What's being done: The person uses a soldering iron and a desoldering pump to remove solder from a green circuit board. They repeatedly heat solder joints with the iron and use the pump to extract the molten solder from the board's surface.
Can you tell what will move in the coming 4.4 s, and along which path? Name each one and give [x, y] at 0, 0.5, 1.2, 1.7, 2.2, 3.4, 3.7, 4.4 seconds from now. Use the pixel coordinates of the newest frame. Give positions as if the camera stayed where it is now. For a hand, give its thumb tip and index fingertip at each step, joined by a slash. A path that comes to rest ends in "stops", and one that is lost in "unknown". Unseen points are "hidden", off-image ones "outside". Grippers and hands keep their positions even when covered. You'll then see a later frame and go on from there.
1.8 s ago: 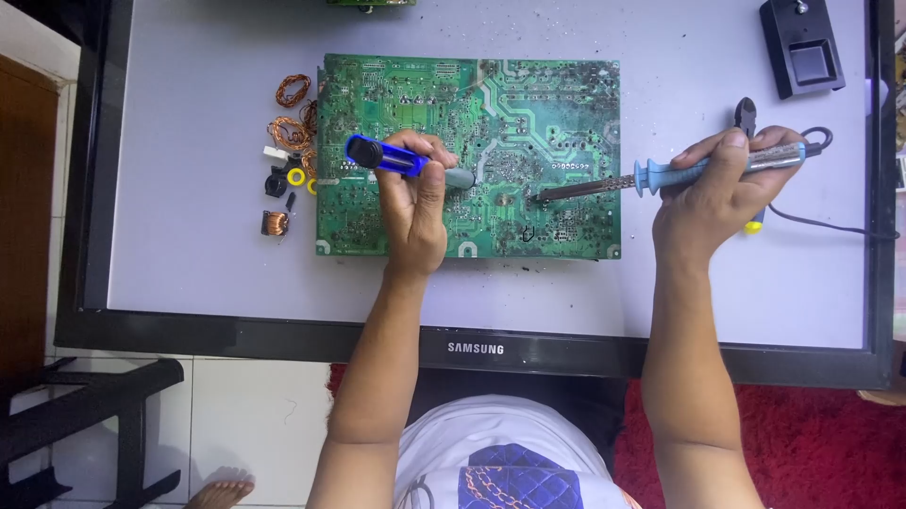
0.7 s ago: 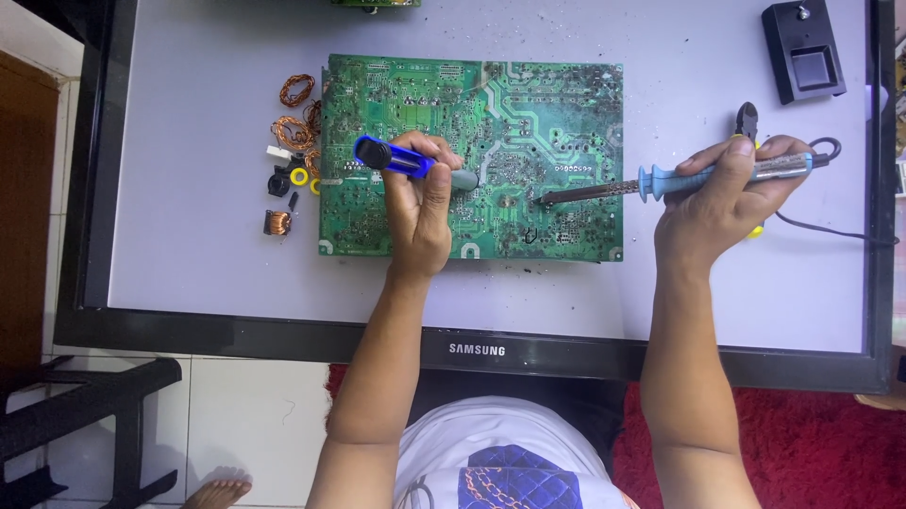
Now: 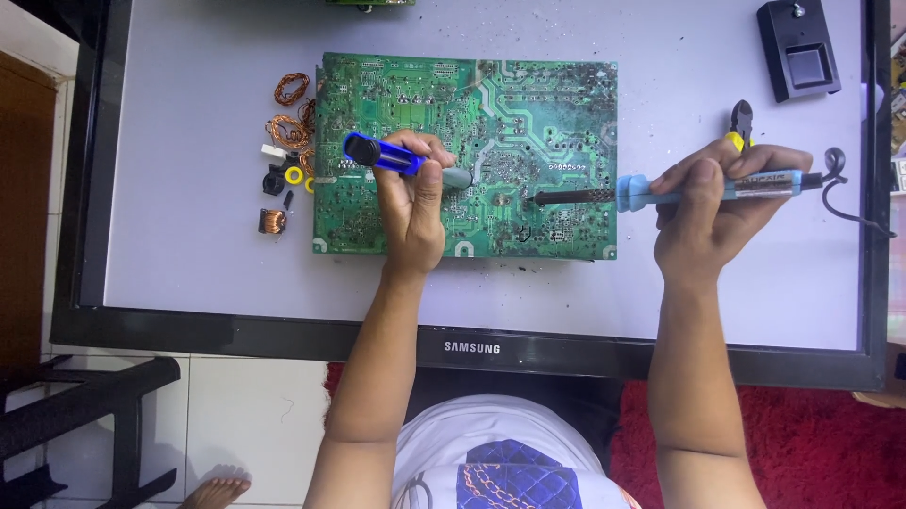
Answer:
light blue soldering iron: [655, 192] [639, 197] [629, 199] [628, 197] [631, 198] [633, 199] [633, 197] [665, 184]
blue and grey desoldering pump: [408, 164] [409, 162] [410, 162] [409, 157] [436, 197] [410, 148] [455, 152] [491, 157]
left hand: [429, 164]/[428, 151] [431, 164]/[432, 151] [431, 162]/[431, 151] [428, 160]/[432, 149] [418, 214]/[456, 216] [441, 146]/[427, 127] [482, 152]/[475, 132] [515, 163]/[513, 140]
right hand: [709, 156]/[740, 168] [685, 165]/[719, 178] [670, 168]/[700, 179] [664, 169]/[696, 178] [671, 167]/[700, 181] [673, 167]/[701, 178] [672, 164]/[703, 179] [730, 145]/[749, 157]

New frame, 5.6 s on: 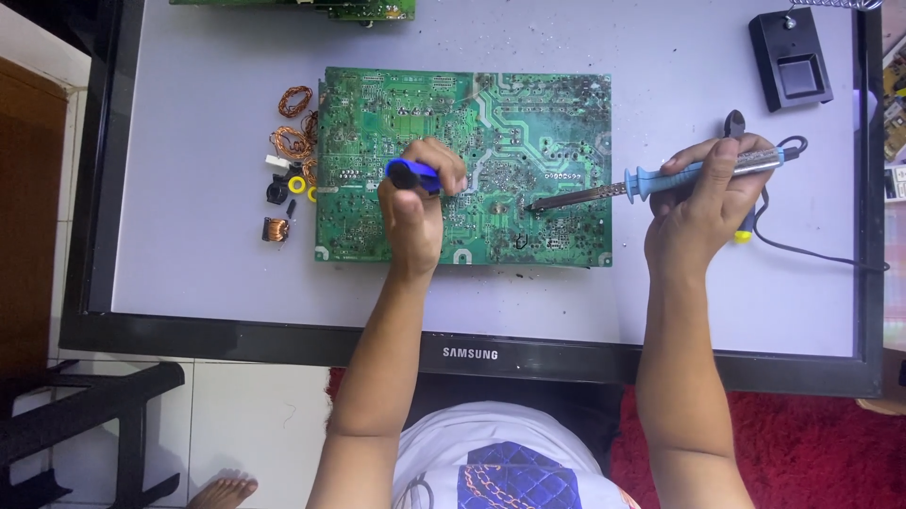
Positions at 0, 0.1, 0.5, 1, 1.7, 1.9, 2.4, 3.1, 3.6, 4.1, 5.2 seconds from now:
light blue soldering iron: [658, 181] [657, 180] [652, 186] [651, 173] [620, 101] [614, 100] [604, 96] [591, 97] [588, 114] [558, 150] [661, 188]
blue and grey desoldering pump: [426, 178] [425, 185] [435, 181] [424, 149] [410, 156] [412, 156] [411, 155] [409, 155] [413, 157] [414, 154] [413, 162]
left hand: [408, 196]/[451, 192] [392, 212]/[451, 205] [426, 183]/[457, 205] [433, 156]/[463, 153] [408, 153]/[435, 157] [408, 153]/[435, 158] [406, 155]/[434, 158] [403, 154]/[433, 158] [408, 157]/[438, 161] [410, 157]/[442, 158] [408, 166]/[441, 167]
right hand: [734, 141]/[728, 149] [734, 142]/[728, 150] [705, 155]/[721, 161] [749, 147]/[727, 140] [660, 23]/[670, 24] [653, 20]/[664, 19] [634, 13]/[641, 13] [597, 31]/[620, 25] [593, 58]/[616, 43] [548, 122]/[570, 111] [727, 159]/[762, 156]

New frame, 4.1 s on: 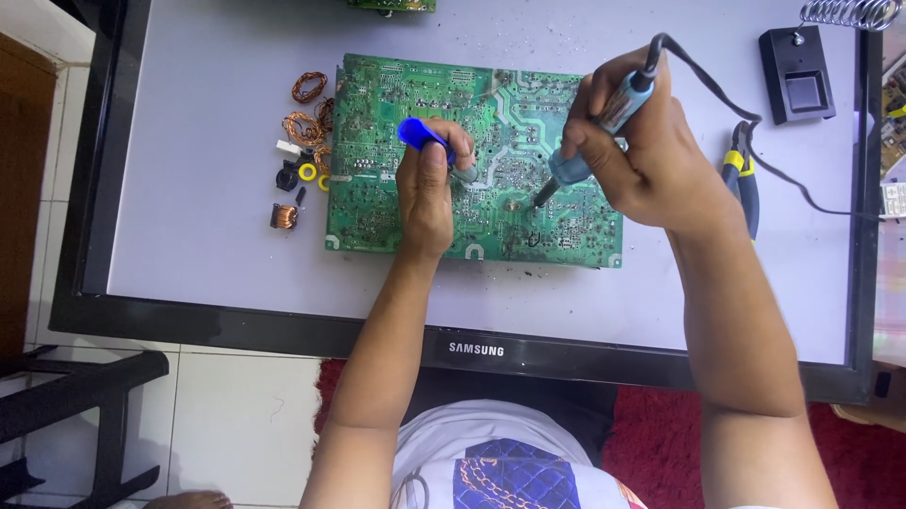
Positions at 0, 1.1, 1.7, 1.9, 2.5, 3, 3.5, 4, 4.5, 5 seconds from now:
light blue soldering iron: [586, 150] [675, 194] [672, 205] [665, 213] [672, 204] [660, 246] [669, 230] [669, 228] [668, 230] [649, 242]
right hand: [578, 121]/[602, 112] [742, 168]/[777, 166] [743, 177]/[829, 195] [739, 187]/[816, 196] [743, 174]/[822, 179] [692, 237]/[714, 244] [758, 196]/[727, 225] [766, 190]/[732, 218] [763, 192]/[731, 222] [738, 207]/[712, 246]

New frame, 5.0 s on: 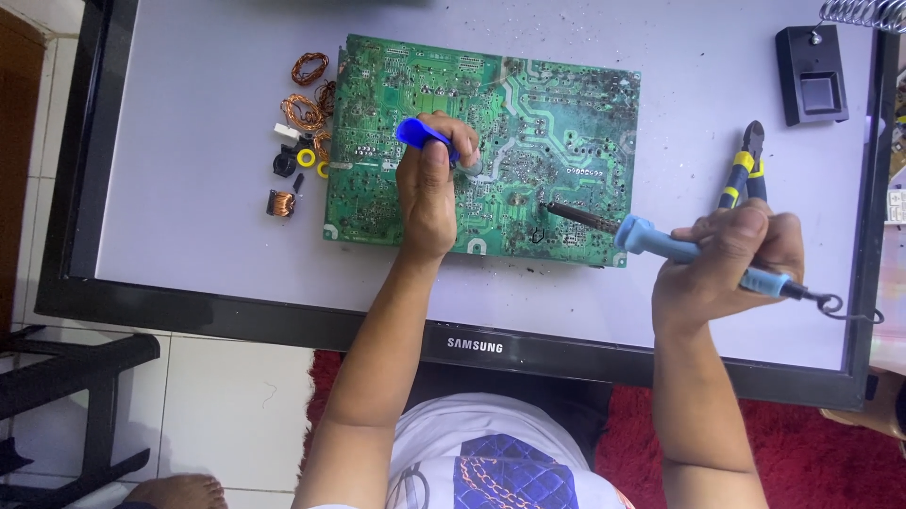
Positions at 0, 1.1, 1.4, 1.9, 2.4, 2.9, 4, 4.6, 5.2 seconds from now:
light blue soldering iron: [660, 243] [661, 226] [666, 230] [671, 227] [681, 208] [716, 218] [684, 210] [673, 199] [666, 190]
blue and grey desoldering pump: [436, 144] [434, 144] [451, 135] [490, 146] [519, 155] [530, 156] [466, 146] [460, 145] [441, 152]
left hand: [436, 147]/[466, 155] [436, 150]/[456, 141] [469, 134]/[466, 103] [519, 150]/[513, 118] [545, 157]/[545, 136] [558, 163]/[559, 145] [492, 149]/[489, 136] [486, 146]/[486, 135] [467, 154]/[468, 145]
right hand: [756, 210]/[725, 250] [757, 179]/[727, 225] [764, 187]/[732, 228] [771, 187]/[740, 228] [764, 177]/[748, 207] [821, 187]/[788, 216] [786, 160]/[751, 192] [766, 137]/[742, 181] [753, 120]/[727, 171]

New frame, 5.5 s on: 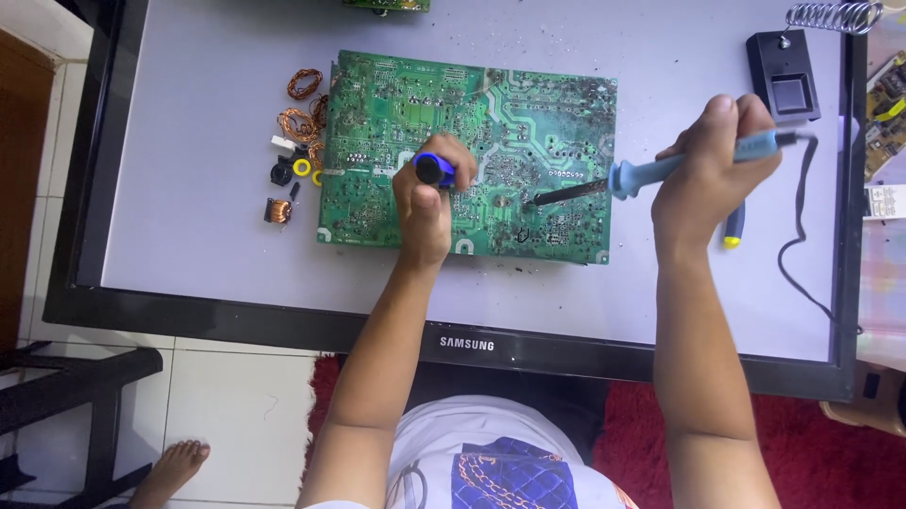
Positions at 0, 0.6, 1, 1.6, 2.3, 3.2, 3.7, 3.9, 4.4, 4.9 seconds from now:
light blue soldering iron: [648, 173] [637, 129] [611, 99] [561, 101] [600, 125] [660, 184] [653, 185] [631, 191] [586, 125] [508, 129]
blue and grey desoldering pump: [442, 171] [477, 163] [469, 151] [463, 157] [432, 149] [433, 156] [433, 156] [431, 154] [412, 152] [390, 149]
left hand: [426, 190]/[464, 190] [481, 172]/[502, 180] [471, 161]/[492, 163] [473, 163]/[488, 165] [442, 153]/[459, 158] [440, 162]/[458, 165] [439, 160]/[458, 163] [439, 159]/[457, 163] [416, 154]/[436, 152] [385, 142]/[406, 146]
right hand: [725, 102]/[704, 142] [688, 38]/[687, 85] [620, 5]/[623, 48] [521, 28]/[568, 60] [611, 29]/[638, 87] [747, 119]/[724, 151] [724, 115]/[708, 151] [668, 121]/[673, 176] [590, 22]/[624, 78] [468, 30]/[492, 70]

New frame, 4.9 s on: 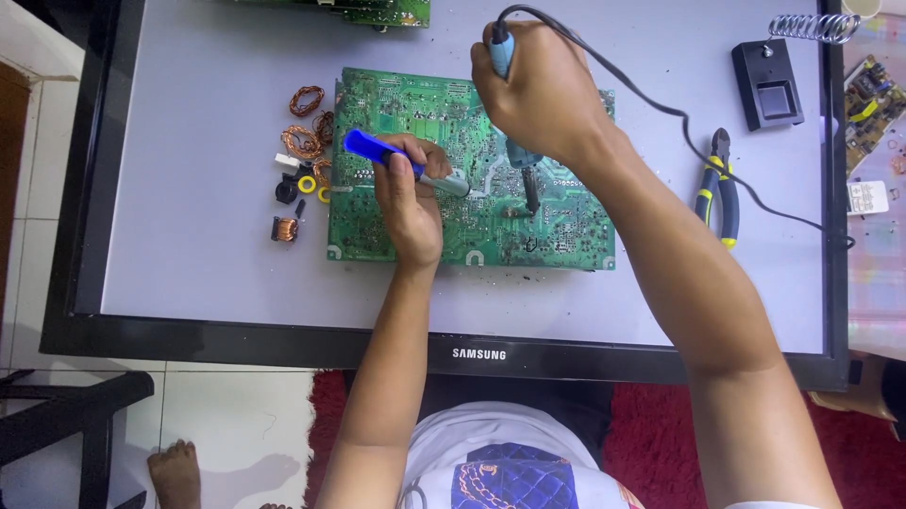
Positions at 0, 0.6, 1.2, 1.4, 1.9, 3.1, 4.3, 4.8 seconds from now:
light blue soldering iron: [520, 143] [500, 139] [508, 131] [522, 135] [538, 194] [577, 170] [592, 172] [566, 176]
blue and grey desoldering pump: [405, 165] [407, 165] [411, 169] [415, 171] [413, 168] [408, 169] [411, 192] [407, 185]
left hand: [400, 159]/[420, 162] [402, 159]/[419, 161] [404, 163]/[421, 166] [407, 162]/[425, 167] [401, 164]/[426, 165] [398, 165]/[420, 166] [379, 202]/[431, 200] [386, 193]/[428, 196]
right hand: [479, 49]/[503, 86] [458, 52]/[477, 79] [486, 74]/[503, 102] [506, 70]/[521, 101] [503, 174]/[513, 191] [597, 82]/[615, 141] [602, 82]/[638, 146] [547, 105]/[577, 162]

